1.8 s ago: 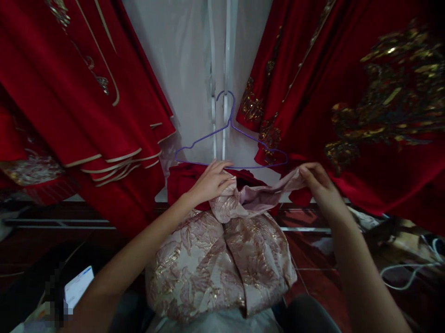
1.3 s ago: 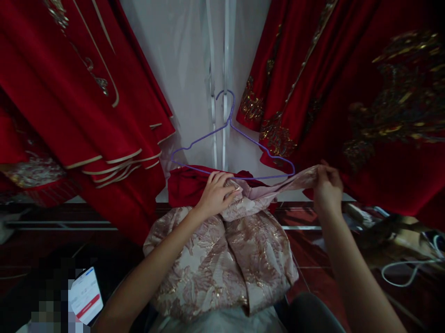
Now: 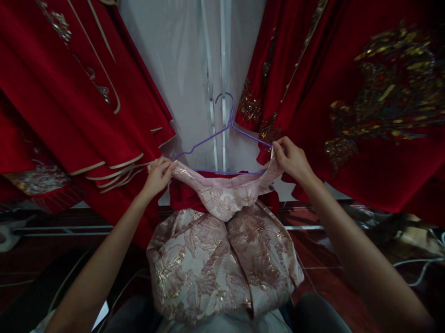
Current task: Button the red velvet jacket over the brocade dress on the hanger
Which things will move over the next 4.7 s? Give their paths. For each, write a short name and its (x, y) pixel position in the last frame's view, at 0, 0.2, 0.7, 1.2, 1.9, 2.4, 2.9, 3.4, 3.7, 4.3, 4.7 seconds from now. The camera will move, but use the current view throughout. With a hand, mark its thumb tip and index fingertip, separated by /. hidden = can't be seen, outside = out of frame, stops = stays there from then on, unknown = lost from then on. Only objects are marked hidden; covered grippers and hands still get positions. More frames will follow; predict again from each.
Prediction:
red velvet jacket: (191, 196) (191, 196) (191, 196) (191, 196) (188, 188) (200, 186) (193, 184) (195, 177) (226, 156) (233, 160) (235, 162)
left hand: (176, 166)/(176, 168) (168, 170)/(171, 173) (174, 163)/(175, 169) (194, 149)/(195, 153) (178, 155)/(179, 158) (210, 148)/(209, 156) (199, 153)/(200, 160) (201, 152)/(200, 159) (200, 157)/(199, 161) (201, 162)/(198, 165) (206, 164)/(204, 165)
right hand: (272, 144)/(273, 149) (271, 144)/(272, 149) (272, 144)/(274, 149) (273, 143)/(274, 149) (273, 142)/(275, 148) (271, 146)/(277, 152) (251, 161)/(256, 159) (239, 171)/(242, 169) (259, 145)/(259, 138) (300, 166)/(297, 149) (263, 153)/(271, 158)

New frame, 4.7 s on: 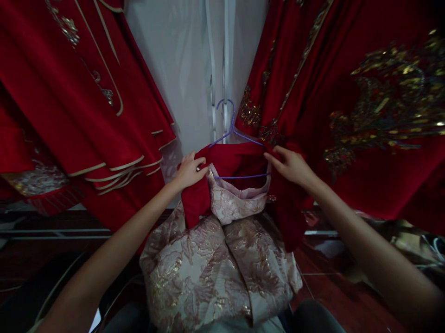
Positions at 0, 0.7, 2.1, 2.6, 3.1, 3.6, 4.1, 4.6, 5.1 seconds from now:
red velvet jacket: (236, 166) (238, 174) (236, 178) (235, 178) (236, 178) (236, 178) (236, 185) stops
left hand: (207, 168)/(205, 168) (235, 178)/(234, 175) (228, 184)/(230, 180) (235, 180)/(235, 181) (236, 182)/(235, 184) (235, 181)/(237, 182) (232, 184)/(239, 185) (219, 199)/(225, 205) (212, 196)/(207, 189)
right hand: (263, 158)/(271, 163) (235, 169)/(241, 173) (234, 177)/(239, 174) (238, 175)/(241, 171) (239, 179)/(242, 174) (238, 178)/(239, 172) (253, 199)/(250, 190) (229, 213)/(231, 207) (233, 210)/(238, 202)

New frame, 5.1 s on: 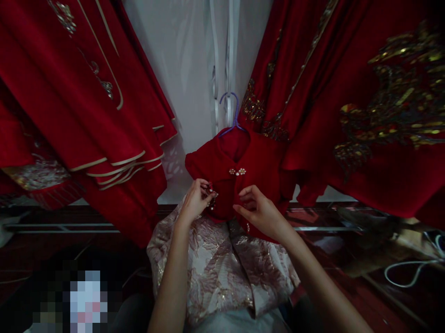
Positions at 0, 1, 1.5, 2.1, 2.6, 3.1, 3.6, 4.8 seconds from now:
left hand: (215, 192)/(209, 184) (209, 184)/(208, 185) (211, 190)/(210, 186) (212, 190)/(211, 187) (216, 216)/(216, 208) (217, 210)/(214, 208) (219, 213)/(219, 211) (218, 216)/(215, 210)
right hand: (236, 205)/(241, 198) (216, 191)/(214, 186) (216, 187)/(213, 184) (217, 185)/(214, 184) (241, 208)/(238, 205) (225, 216)/(230, 208) (223, 207)/(222, 206) (237, 194)/(235, 195)

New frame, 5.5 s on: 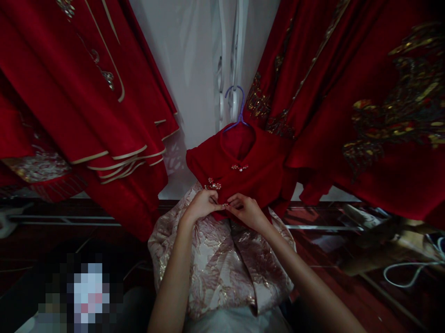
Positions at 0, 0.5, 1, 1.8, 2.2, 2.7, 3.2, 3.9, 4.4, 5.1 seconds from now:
red velvet jacket: (239, 175) (239, 175) (240, 175) (241, 177) (241, 177) (246, 179) (253, 181) (260, 183) (245, 153) (198, 189)
left hand: (227, 209)/(218, 206) (227, 210)/(217, 206) (227, 209)/(215, 204) (214, 183)/(216, 184) (216, 183)/(216, 185) (238, 176)/(237, 168) (245, 170)/(243, 167) unknown
right hand: (228, 207)/(227, 203) (228, 207)/(227, 203) (227, 207)/(227, 203) (236, 210)/(234, 208) (235, 211)/(232, 208) (256, 226)/(249, 224) (261, 224)/(252, 219) (237, 161)/(240, 152) (275, 147)/(288, 148) (300, 140)/(297, 149)

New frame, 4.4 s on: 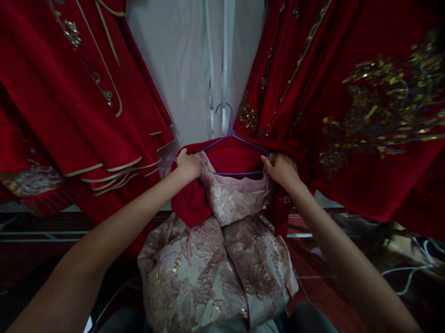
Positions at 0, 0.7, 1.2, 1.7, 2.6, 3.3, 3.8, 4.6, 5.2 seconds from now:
red velvet jacket: (229, 165) (184, 198) (184, 198) (184, 198) (184, 198) (184, 198) (184, 198) (184, 198) (190, 190)
right hand: (263, 157)/(274, 157) (282, 150)/(281, 159) (288, 156)/(286, 156) (276, 201)/(274, 205) (311, 174)/(310, 171) (266, 151)/(265, 150) (267, 154)/(268, 155) (269, 154)/(269, 156) (268, 155)/(272, 159)

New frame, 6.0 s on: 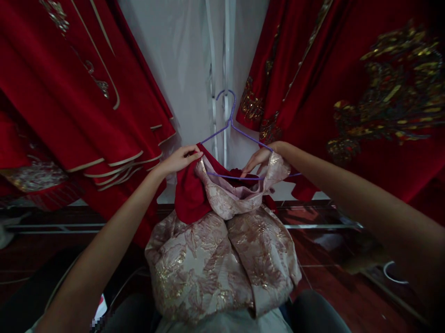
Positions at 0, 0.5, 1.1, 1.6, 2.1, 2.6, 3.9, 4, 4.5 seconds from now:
red velvet jacket: (193, 189) (196, 186) (229, 158) (241, 160) (236, 161) (231, 160) (231, 176) stops
left hand: (204, 154)/(201, 159) (204, 152)/(201, 157) (204, 156)/(203, 159) (205, 160)/(203, 162) (207, 169)/(205, 166) (208, 153)/(208, 155) (236, 183)/(233, 177) stops
right hand: (242, 141)/(247, 143) (242, 173)/(245, 173) (295, 141)/(288, 135) (316, 155)/(317, 141) (284, 155)/(291, 148) (258, 157)/(257, 157) (244, 184)/(242, 171) (242, 182)/(242, 172) (240, 177)/(242, 172)

